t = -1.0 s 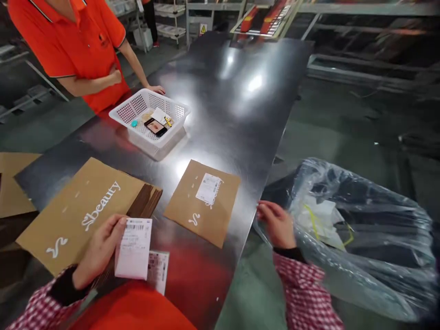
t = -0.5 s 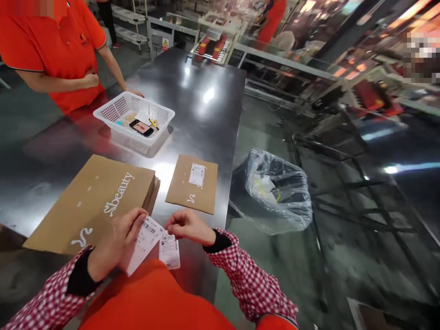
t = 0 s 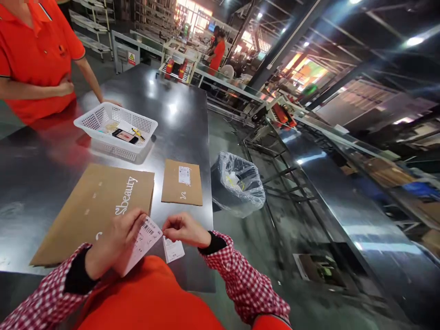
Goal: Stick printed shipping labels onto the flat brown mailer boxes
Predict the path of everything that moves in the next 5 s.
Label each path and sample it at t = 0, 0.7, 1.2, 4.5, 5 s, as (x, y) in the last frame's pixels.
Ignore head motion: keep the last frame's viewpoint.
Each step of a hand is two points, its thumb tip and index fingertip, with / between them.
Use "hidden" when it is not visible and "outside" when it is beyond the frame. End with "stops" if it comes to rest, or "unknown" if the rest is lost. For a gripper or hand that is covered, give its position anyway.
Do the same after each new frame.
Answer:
white shipping label: (141, 244) (143, 204) (152, 168) (211, 156) (138, 170)
strip of shipping labels: (173, 248) (173, 248) (173, 248) (173, 248) (170, 240)
flat brown mailer box: (98, 211) (98, 211) (98, 211) (190, 173) (94, 233)
left hand: (146, 216)/(145, 223) (130, 220)/(133, 219) (147, 176)/(147, 179) (60, 244)/(59, 238) (68, 239)/(52, 222)
right hand: (164, 234)/(164, 235) (138, 217)/(136, 221) (155, 170)/(152, 170) (210, 188)/(212, 187) (169, 239)/(175, 230)

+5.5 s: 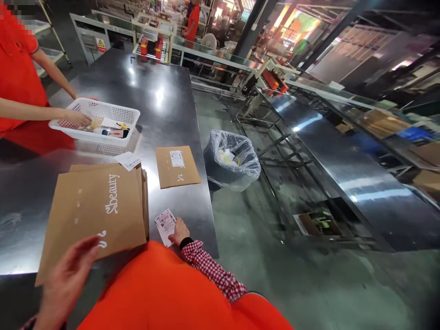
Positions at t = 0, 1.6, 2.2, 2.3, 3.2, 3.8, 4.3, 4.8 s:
strip of shipping labels: (166, 226) outside (50, 318) (46, 315) (56, 323) (60, 315) (80, 327) (81, 313)
white shipping label: hidden hidden hidden hidden hidden (98, 244) (104, 253) (118, 185)
left hand: (97, 246)/(95, 234) (80, 306)/(91, 308) outside/(66, 323) outside/(61, 325) (67, 314)/(78, 299) (84, 293)/(95, 279) (93, 276)/(101, 276) (96, 263)/(101, 243)
right hand: (171, 240)/(173, 223) outside (75, 293)/(85, 279) (73, 288)/(85, 273) (66, 305)/(71, 301) outside/(51, 316) (81, 255)/(86, 257) (106, 186)/(111, 183)

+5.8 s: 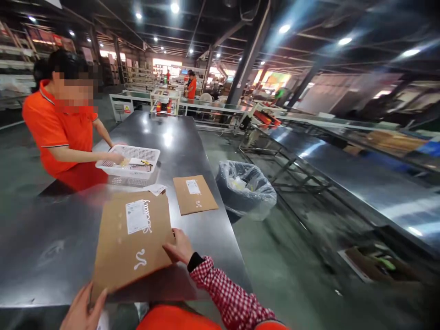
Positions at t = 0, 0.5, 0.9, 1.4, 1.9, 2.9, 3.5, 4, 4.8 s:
white shipping label: (155, 189) (205, 160) (199, 174) stops
strip of shipping labels: (102, 321) (109, 311) (115, 301) (124, 288) (127, 292) (136, 286) (131, 292) (130, 290) (121, 286)
flat brown mailer box: (134, 238) (195, 189) (194, 195) (194, 195) (194, 195) (194, 195) (194, 195) (194, 195) hidden
flat brown mailer box: hidden (136, 229) (136, 229) (136, 229) (136, 229) (136, 229) (139, 228) (163, 214) (191, 197)
white shipping label: (137, 216) (193, 177) (192, 187) (192, 187) (192, 187) (192, 187) (192, 187) hidden hidden
white shipping label: hidden hidden hidden hidden hidden (141, 214) (145, 210) (164, 202) (191, 191)
right hand: (164, 244)/(169, 232) (220, 195)/(218, 192) (207, 187)/(207, 186) (131, 288)/(131, 286) (138, 257)/(134, 261) (131, 213)/(132, 201) (172, 238)/(174, 236) unknown

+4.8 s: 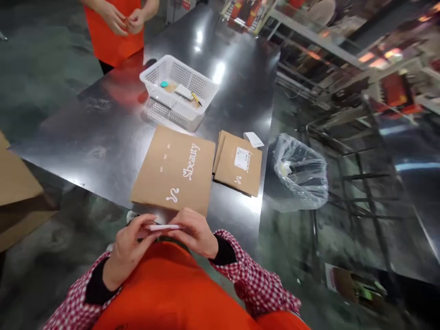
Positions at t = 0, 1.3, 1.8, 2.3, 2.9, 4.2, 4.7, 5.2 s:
strip of shipping labels: (162, 227) (156, 211) (157, 216) (154, 215) (102, 229) (163, 205) (152, 212) (148, 214)
flat brown mailer box: (175, 171) (175, 171) (180, 173) (253, 170) (247, 166) stops
white shipping label: hidden (179, 159) (193, 162) (258, 164) (251, 159) stops
white shipping label: hidden hidden hidden hidden hidden (202, 176) (188, 163) (184, 161)
left hand: (157, 231)/(157, 219) (153, 208)/(158, 209) (151, 214)/(153, 213) (135, 224)/(146, 220) (94, 213)/(109, 211) (142, 210)/(146, 209) (149, 208)/(153, 211) (140, 209)/(143, 209)
right hand: (168, 232)/(166, 229) (172, 155)/(176, 143) (215, 195)/(215, 192) (249, 179)/(254, 172) (128, 230)/(139, 188) (208, 162)/(204, 165) (185, 157)/(196, 140) unknown

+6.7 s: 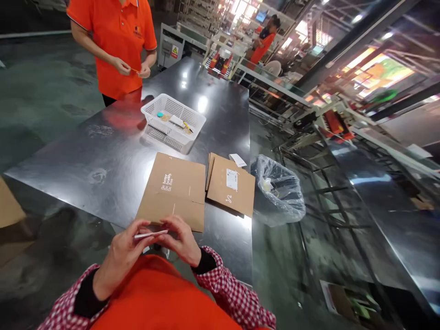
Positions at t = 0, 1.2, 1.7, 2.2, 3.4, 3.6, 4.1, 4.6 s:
strip of shipping labels: (151, 236) (154, 248) (154, 241) (184, 256) (159, 239) (160, 231) (156, 234) (150, 236)
flat brown mailer box: (173, 192) (173, 192) (176, 194) (243, 189) (236, 187) stops
white shipping label: hidden (178, 178) (186, 182) (244, 182) (237, 178) stops
white shipping label: hidden hidden hidden hidden hidden (185, 187) (179, 180) (179, 181)
left hand: (152, 234)/(150, 224) (154, 227)/(159, 226) (156, 225)/(160, 223) (179, 250)/(185, 237) (154, 238)/(153, 227) (147, 237)/(149, 235) (151, 228)/(153, 231) (146, 228)/(147, 230)
right hand: (159, 237)/(158, 227) (176, 175)/(182, 165) (205, 210)/(207, 206) (243, 199)/(244, 191) (178, 219)/(175, 222) (194, 178)/(194, 178) (175, 182)/(188, 166) (202, 189)/(203, 187)

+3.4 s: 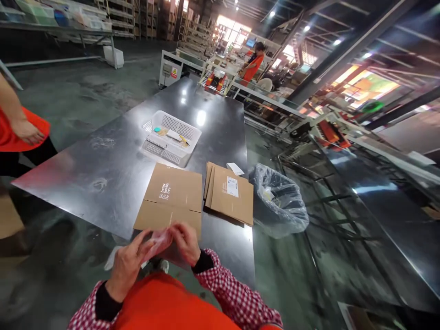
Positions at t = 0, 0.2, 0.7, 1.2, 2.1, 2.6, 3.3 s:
strip of shipping labels: (155, 245) (157, 238) (152, 242) (147, 244) (134, 255) (148, 251) (156, 251)
flat brown mailer box: (170, 200) (170, 200) (170, 200) (171, 203) (232, 198) stops
white shipping label: hidden (183, 194) (177, 188) (177, 189) (236, 191) stops
left hand: (150, 244)/(149, 233) (144, 243)/(146, 242) (148, 236)/(150, 239) (143, 235)/(144, 238) (124, 243)/(128, 232) (149, 251)/(148, 241) (150, 242)/(150, 241)
right hand: (174, 224)/(171, 227) (190, 185)/(190, 185) (173, 189)/(185, 174) (199, 197)/(200, 195) (150, 265)/(141, 257) (155, 253)/(154, 245) (180, 185)/(183, 177)

